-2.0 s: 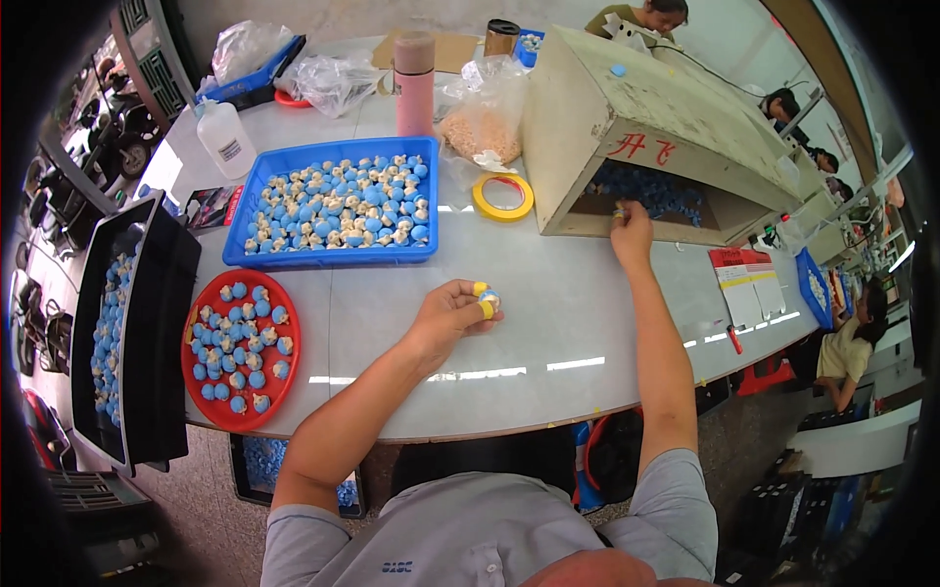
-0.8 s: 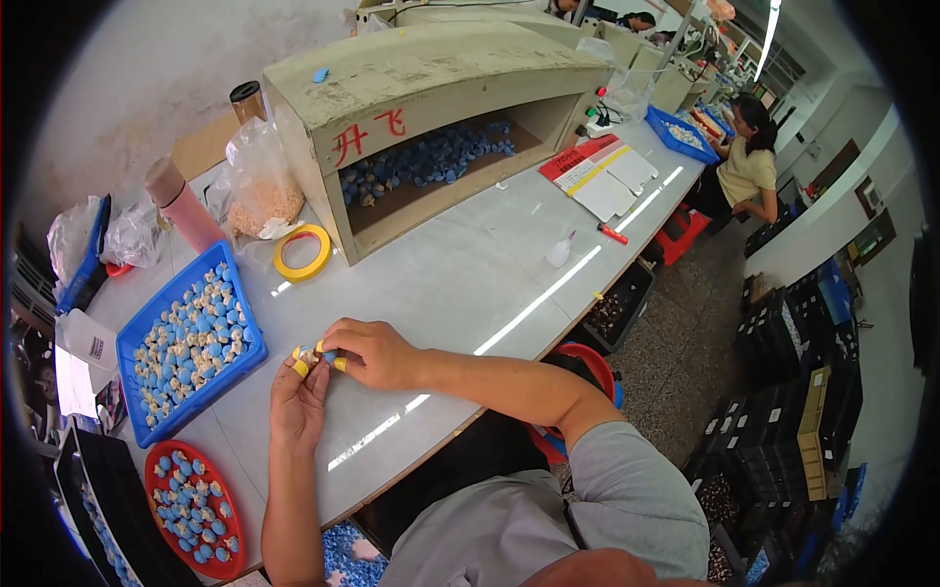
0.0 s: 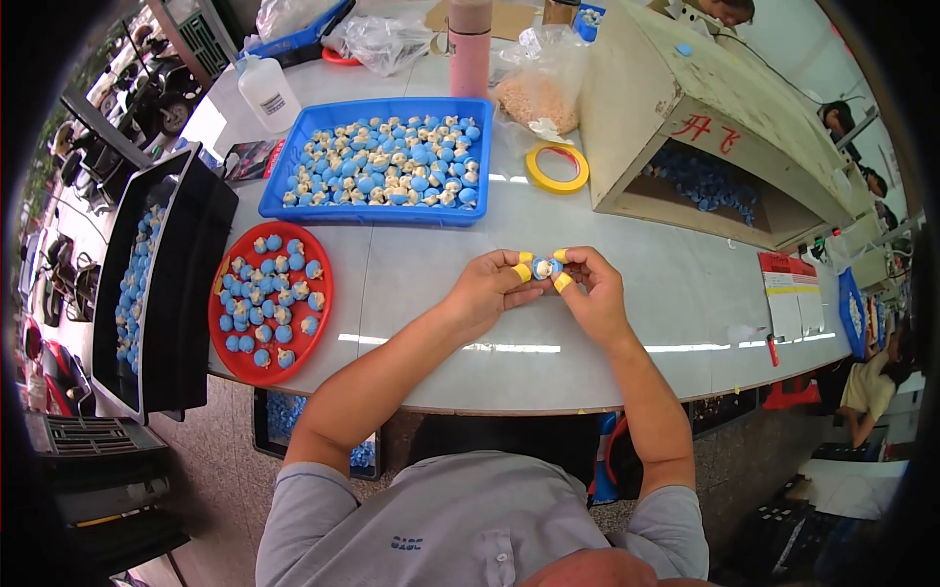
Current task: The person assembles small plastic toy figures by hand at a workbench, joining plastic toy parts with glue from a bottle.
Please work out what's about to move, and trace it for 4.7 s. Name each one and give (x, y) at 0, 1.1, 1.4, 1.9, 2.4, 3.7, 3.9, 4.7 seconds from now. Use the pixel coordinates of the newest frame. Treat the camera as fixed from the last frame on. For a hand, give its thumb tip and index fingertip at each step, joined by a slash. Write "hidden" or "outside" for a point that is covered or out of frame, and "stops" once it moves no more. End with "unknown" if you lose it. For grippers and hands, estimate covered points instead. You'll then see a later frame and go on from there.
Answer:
left hand: (528, 265)/(535, 259) (542, 272)/(546, 267) (543, 273)/(547, 268) (543, 274)/(547, 270) (542, 274)/(548, 271) (555, 273)/(557, 275) stops
right hand: (557, 275)/(561, 258) (563, 286)/(563, 266) (562, 285)/(562, 262) (559, 286)/(559, 265) (560, 285)/(561, 260) (564, 269)/(567, 287) stops

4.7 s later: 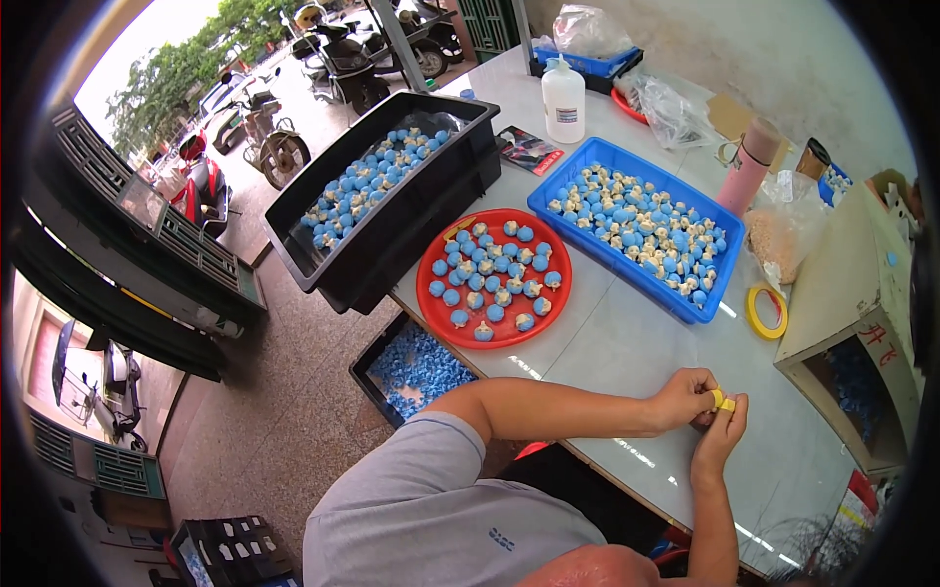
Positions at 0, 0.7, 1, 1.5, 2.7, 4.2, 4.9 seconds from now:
left hand: (717, 397)/(719, 397) (719, 400)/(718, 402) (714, 396)/(712, 397) (712, 396)/(711, 398) (712, 385)/(714, 378) (705, 398)/(707, 391) (706, 401)/(709, 399)
right hand: (730, 397)/(725, 409) (730, 402)/(724, 412) (725, 397)/(719, 410) (724, 396)/(717, 413) (725, 398)/(726, 388) (716, 407)/(720, 404) (713, 408)/(717, 403)

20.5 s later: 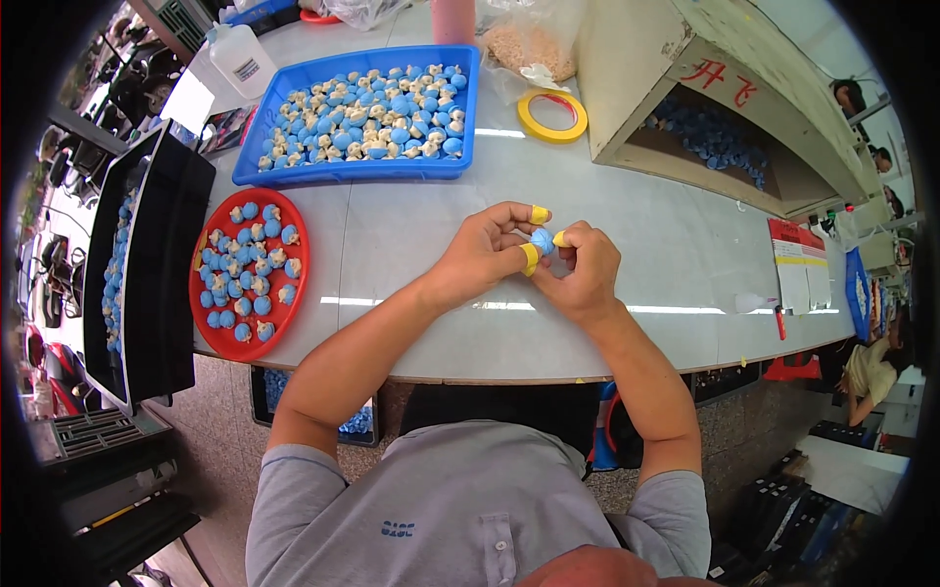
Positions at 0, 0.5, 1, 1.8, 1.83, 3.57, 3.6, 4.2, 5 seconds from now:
blue and cream toy head: (542, 242) (500, 206) hidden hidden hidden hidden hidden hidden hidden
small blue plastic cap piece: (542, 239) (501, 203) hidden hidden hidden hidden hidden hidden hidden
blue and cream toy head: hidden hidden hidden hidden hidden (519, 253) (521, 252) (533, 262) (536, 292)
small translucent glue bottle: (748, 302) (748, 302) (748, 302) hidden hidden (746, 300) (745, 301) (600, 295) (585, 321)
left hand: (536, 250)/(547, 218) (498, 210)/(496, 181) (252, 253)/(229, 225) (510, 241)/(510, 211) (513, 241)/(513, 211) (520, 252)/(523, 238) (521, 251)/(524, 237) (530, 261)/(537, 249) (538, 295)/(542, 285)
right hand: (531, 257)/(565, 241) (556, 242)/(582, 216) (527, 236)/(557, 212) (624, 147)/(621, 127) (628, 146)/(624, 125) (729, 288)/(744, 295) (731, 288)/(741, 294) (578, 293)/(597, 268) (569, 314)/(581, 304)

